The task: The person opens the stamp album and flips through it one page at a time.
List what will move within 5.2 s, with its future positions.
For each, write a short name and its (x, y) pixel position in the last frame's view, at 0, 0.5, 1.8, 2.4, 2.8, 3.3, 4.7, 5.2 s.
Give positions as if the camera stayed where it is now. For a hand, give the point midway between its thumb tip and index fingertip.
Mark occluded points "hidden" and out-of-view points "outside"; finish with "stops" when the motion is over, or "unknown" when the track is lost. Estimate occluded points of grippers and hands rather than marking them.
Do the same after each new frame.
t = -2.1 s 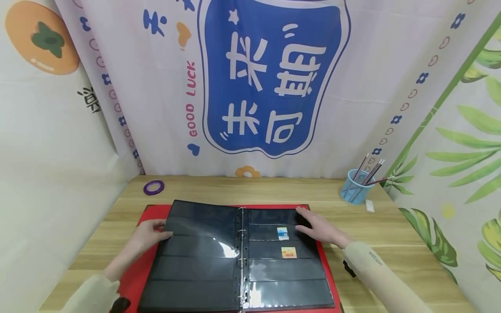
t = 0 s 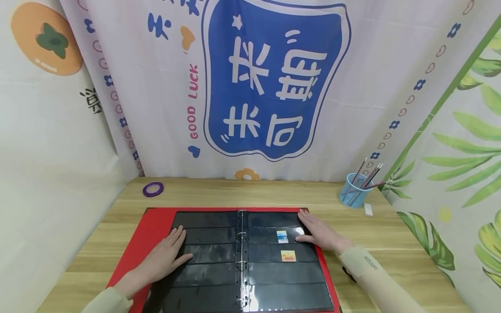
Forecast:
black album page with blue and orange stamps: (284, 260) (284, 260) (286, 256) (284, 244) (278, 240) (265, 235) (240, 237) (201, 242)
right hand: (290, 226) (289, 226) (302, 223) (293, 197) (276, 190) (259, 184) (236, 185) (263, 207)

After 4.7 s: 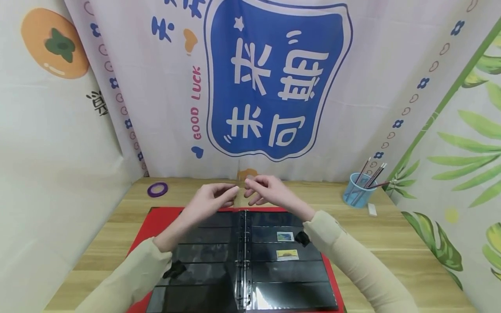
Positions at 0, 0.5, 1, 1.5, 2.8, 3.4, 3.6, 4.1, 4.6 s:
black album page with blue and orange stamps: (243, 237) (204, 241) (198, 253) (200, 258) stops
black album page with green and yellow stamps: (287, 260) (287, 260) (287, 260) (287, 260) (287, 260) (288, 260) (288, 260) (288, 257) (290, 250)
left hand: (231, 188) (195, 197) (163, 225) (163, 238) (186, 247) stops
right hand: (238, 185) (265, 206) (285, 224) (292, 226) (293, 227) (292, 229) (293, 228) (302, 217) (302, 209)

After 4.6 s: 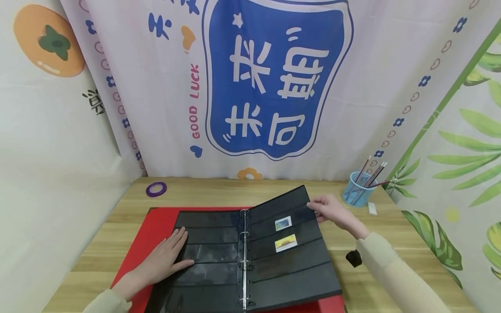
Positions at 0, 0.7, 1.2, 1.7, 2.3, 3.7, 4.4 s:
black album page with green and yellow stamps: (290, 250) (272, 238) (268, 236) (260, 233) (247, 236) (200, 250) (199, 259)
right hand: (302, 209) (270, 185) (263, 180) (252, 181) (236, 180) (278, 236) unknown

